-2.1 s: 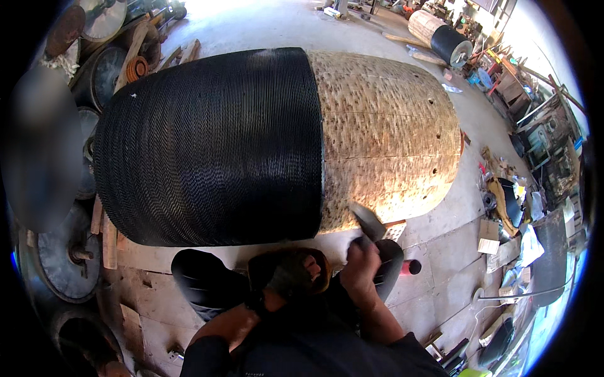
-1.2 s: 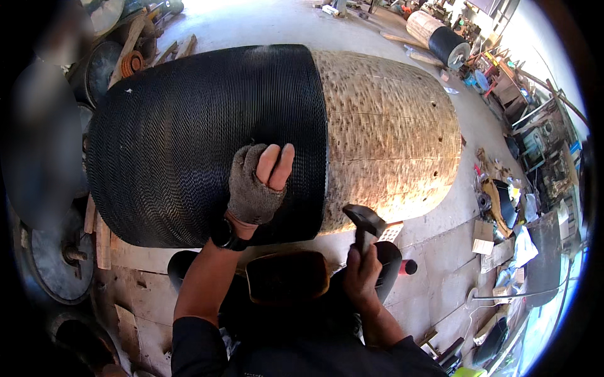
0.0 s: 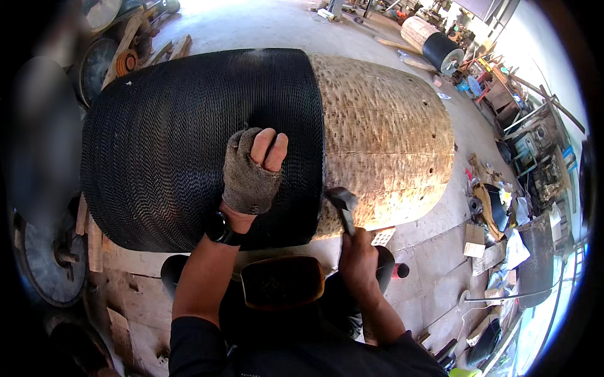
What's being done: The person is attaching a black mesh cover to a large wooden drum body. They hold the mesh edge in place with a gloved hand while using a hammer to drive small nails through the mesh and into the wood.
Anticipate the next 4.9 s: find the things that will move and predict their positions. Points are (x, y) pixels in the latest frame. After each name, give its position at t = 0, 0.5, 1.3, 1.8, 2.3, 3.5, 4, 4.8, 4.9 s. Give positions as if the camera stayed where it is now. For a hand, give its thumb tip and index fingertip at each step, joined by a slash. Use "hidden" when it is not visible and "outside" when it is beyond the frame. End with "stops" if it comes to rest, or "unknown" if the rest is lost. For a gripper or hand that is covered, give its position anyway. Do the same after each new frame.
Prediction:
hammer: (344, 209) (353, 223) (387, 251) (363, 220) (337, 241) (342, 242) (354, 246) (391, 284) (389, 284)
large wooden drum with black mesh: (276, 148) (278, 147) (277, 148) (280, 152) (276, 161) stops
left hand: (274, 151)/(286, 135) (274, 150)/(288, 136) (270, 147)/(284, 130) (274, 143)/(283, 123) (318, 198)/(312, 176) (324, 229)/(330, 196) (314, 277)/(317, 259) (312, 294)/(311, 286) (310, 294)/(310, 285)
right hand: (350, 237)/(355, 233) (349, 249)/(353, 250) (353, 252)/(357, 253) (353, 245)/(357, 238) (334, 259)/(343, 257) (340, 261)/(346, 258) (350, 265)/(352, 261) (360, 273)/(355, 273) (359, 272)/(355, 270)

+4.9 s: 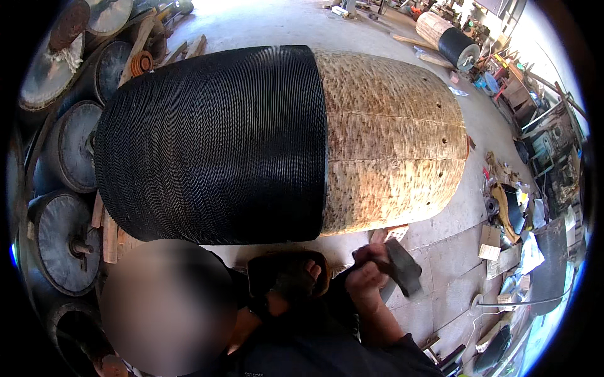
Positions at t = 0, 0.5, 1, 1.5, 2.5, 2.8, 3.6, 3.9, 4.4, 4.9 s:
hammer: (395, 269) (345, 214) (367, 243) (360, 224) (345, 236) (346, 237) (343, 236) (347, 237) (350, 233) (386, 270)
large wooden drum with black mesh: (284, 144) (284, 144) (286, 145) (284, 148) (287, 158) stops
left hand: (314, 279)/(315, 269) (294, 207)/(303, 197) (285, 166)/(296, 151) (279, 161)/(291, 146) (311, 217)/(323, 207) (319, 224)/(328, 208) (327, 228)/(330, 200) (326, 224)/(328, 195) (327, 228)/(323, 197) (323, 291)/(323, 280)
right hand: (363, 253)/(360, 252) (342, 240)/(349, 239) (354, 254)/(358, 243) (351, 241)/(356, 235) (341, 256)/(348, 257) (343, 257)/(350, 259) (341, 260)/(349, 254) (343, 260)/(353, 257) (351, 256)/(355, 255) (366, 275)/(364, 270)

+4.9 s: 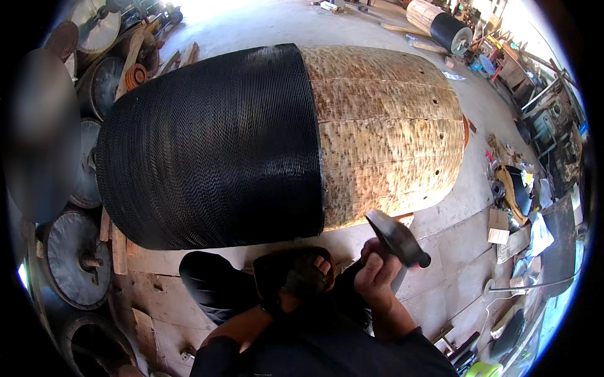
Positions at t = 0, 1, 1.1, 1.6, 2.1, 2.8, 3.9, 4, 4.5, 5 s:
hammer: (393, 244) (345, 208) (360, 221) (399, 245) (349, 210) (352, 209) (351, 231) (349, 231) (348, 235) (354, 237)
large wooden drum with black mesh: (282, 144) (282, 144) (282, 144) (281, 142) (281, 145) (282, 149) (286, 160) stops
left hand: (328, 276)/(327, 264) (325, 269)/(322, 259) (316, 249)/(315, 236) (274, 163)/(285, 149) (271, 159)/(281, 141) (270, 157)/(281, 140) (317, 226)/(324, 205) (319, 223)/(325, 200) (326, 223)/(325, 193) (328, 286)/(328, 273)
right hand: (371, 250)/(369, 245) (346, 236)/(350, 235) (356, 244)/(358, 239) (365, 245)/(367, 241) (351, 229)/(358, 230) (349, 231)/(354, 226) (350, 253)/(355, 254) (349, 255)/(354, 254) stops

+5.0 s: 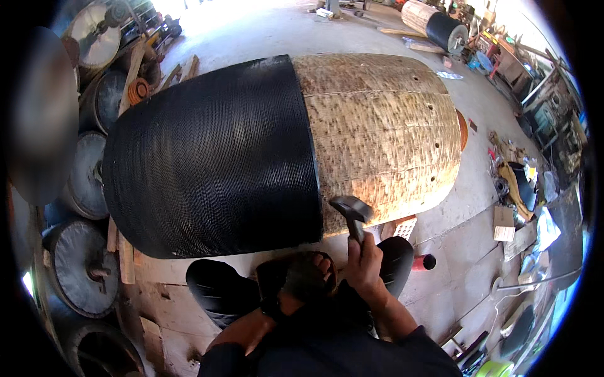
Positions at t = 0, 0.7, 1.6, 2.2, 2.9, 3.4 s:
hammer: (353, 219) (360, 220) (402, 255) (369, 221) (377, 234) (352, 233)
large wooden drum with black mesh: (282, 153) (282, 153) (282, 153) (285, 149) (287, 160) (287, 170)
left hand: (328, 276)/(328, 262) (336, 277)/(332, 273) (305, 239)/(304, 225) (274, 175)/(274, 161) (268, 166)/(273, 154) (317, 219)/(320, 206)
right hand: (350, 242)/(354, 239) (355, 244)/(355, 246) (363, 245)/(366, 244) (356, 243)/(362, 241) (359, 250)/(359, 241) (350, 257)/(358, 255)

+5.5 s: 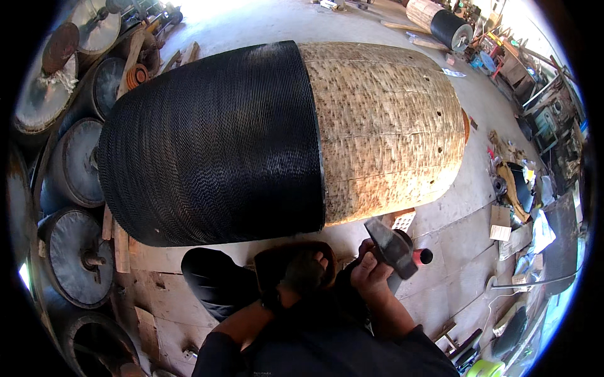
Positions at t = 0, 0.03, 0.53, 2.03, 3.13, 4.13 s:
hammer: (387, 251) (381, 244) (347, 207) (351, 219) hidden hidden
large wooden drum with black mesh: (283, 141) (283, 141) (283, 141) (285, 141) (307, 150) (306, 149)
small nail: hidden hidden hidden (278, 156) (263, 141) (265, 143)
left hand: (325, 268)/(323, 260) (325, 267)/(323, 261) (327, 264)/(323, 260) (273, 169)/(278, 156) (258, 149)/(262, 136) (259, 151)/(262, 138)
right hand: (355, 245)/(359, 239) (355, 245)/(359, 238) (346, 233)/(352, 232) (347, 240)/(355, 237) unknown

